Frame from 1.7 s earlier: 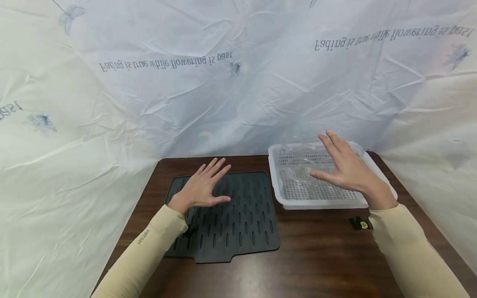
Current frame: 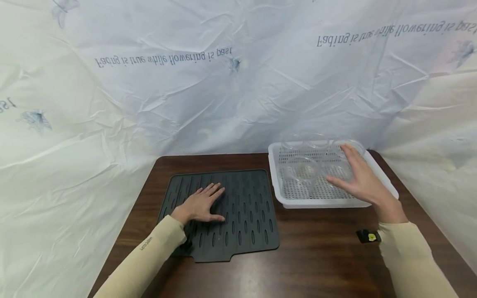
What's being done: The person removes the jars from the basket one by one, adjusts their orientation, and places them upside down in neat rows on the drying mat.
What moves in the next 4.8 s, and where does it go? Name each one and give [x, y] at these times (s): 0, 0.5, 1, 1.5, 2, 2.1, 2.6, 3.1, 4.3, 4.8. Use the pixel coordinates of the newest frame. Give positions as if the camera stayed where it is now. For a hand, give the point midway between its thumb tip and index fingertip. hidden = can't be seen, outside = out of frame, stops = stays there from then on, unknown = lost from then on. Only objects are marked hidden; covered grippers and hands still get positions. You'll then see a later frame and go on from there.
clear plastic jar: [335, 175] [335, 175] [335, 175] [335, 175] [335, 175] [335, 175] [335, 175] [336, 174] [347, 170] [346, 163]
right hand: [339, 161] [344, 164] [346, 170] [345, 172] [342, 173] [341, 174] [340, 176] [342, 174] [355, 166] [356, 161]

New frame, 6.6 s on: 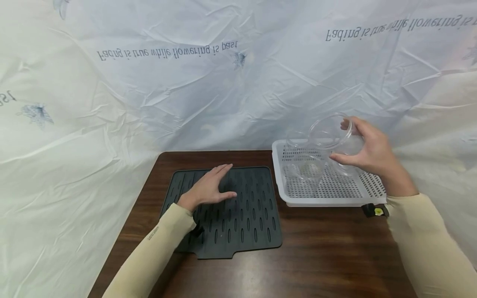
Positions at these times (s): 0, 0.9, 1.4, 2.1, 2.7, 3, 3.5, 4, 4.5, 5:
clear plastic jar: [337, 144] [317, 139] [303, 141] [290, 148] [279, 153] [276, 155] [276, 156] [276, 156] [277, 153] [278, 152]
left hand: [235, 180] [242, 163] [246, 155] [255, 149] [260, 149] [262, 150] [263, 152] [261, 151] [259, 149] [256, 148]
right hand: [342, 141] [318, 134] [305, 137] [285, 146] [273, 154] [272, 158] [270, 160] [269, 159] [278, 145] [296, 131]

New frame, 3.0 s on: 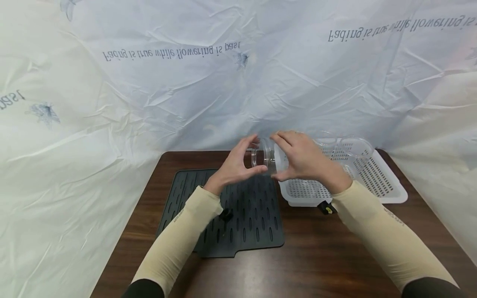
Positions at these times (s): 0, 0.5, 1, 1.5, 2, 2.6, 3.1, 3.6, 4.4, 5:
clear plastic jar: [279, 155] [278, 155] [278, 155] [279, 153] [281, 152] [279, 149] [279, 148] [279, 147] [279, 142] [270, 140]
left hand: [265, 149] [266, 152] [263, 150] [262, 148] [259, 147] [255, 144] [255, 142] [255, 142] [245, 149] [233, 177]
right hand: [274, 157] [272, 159] [271, 158] [280, 144] [298, 131] [313, 128] [307, 136] [300, 141] [301, 132] [292, 124]

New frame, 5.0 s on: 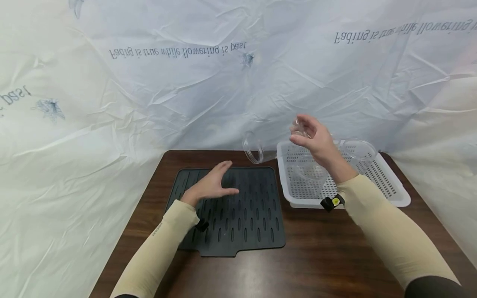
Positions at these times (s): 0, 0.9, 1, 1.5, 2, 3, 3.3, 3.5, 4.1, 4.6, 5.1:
clear plastic jar: [274, 141] [263, 145] [262, 146] [258, 153] [259, 159] [261, 166] stops
left hand: [236, 177] [233, 198] stops
right hand: [297, 125] [269, 131] [268, 131] [260, 139] [259, 146] [258, 151] [256, 153] [256, 153] [256, 146] [265, 138] [287, 135]

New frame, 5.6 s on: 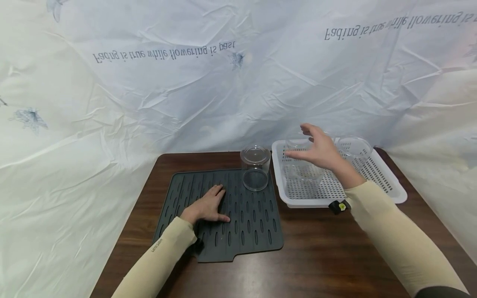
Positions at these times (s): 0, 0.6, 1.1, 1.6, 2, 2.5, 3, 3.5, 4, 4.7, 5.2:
clear plastic jar: [306, 174] [306, 174] [306, 174] [306, 174] [306, 174] [306, 174] [306, 174] [306, 173] [306, 173] [310, 170] [314, 168]
right hand: [296, 138] [308, 148] [314, 156] [319, 164] [316, 172] [315, 173] [312, 173] [311, 174] [311, 174] [314, 171] [318, 167]

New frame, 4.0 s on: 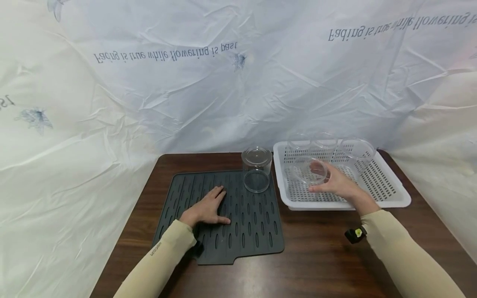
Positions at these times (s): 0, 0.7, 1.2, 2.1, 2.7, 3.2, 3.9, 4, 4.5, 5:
clear plastic jar: [309, 175] [312, 172] [317, 171] [319, 168] [319, 164] [315, 159] [309, 152] [307, 151] [301, 150] [292, 149]
right hand: [313, 177] [316, 173] [320, 169] [324, 161] [323, 158] [317, 152] [308, 145] [307, 144] [298, 145] [288, 143]

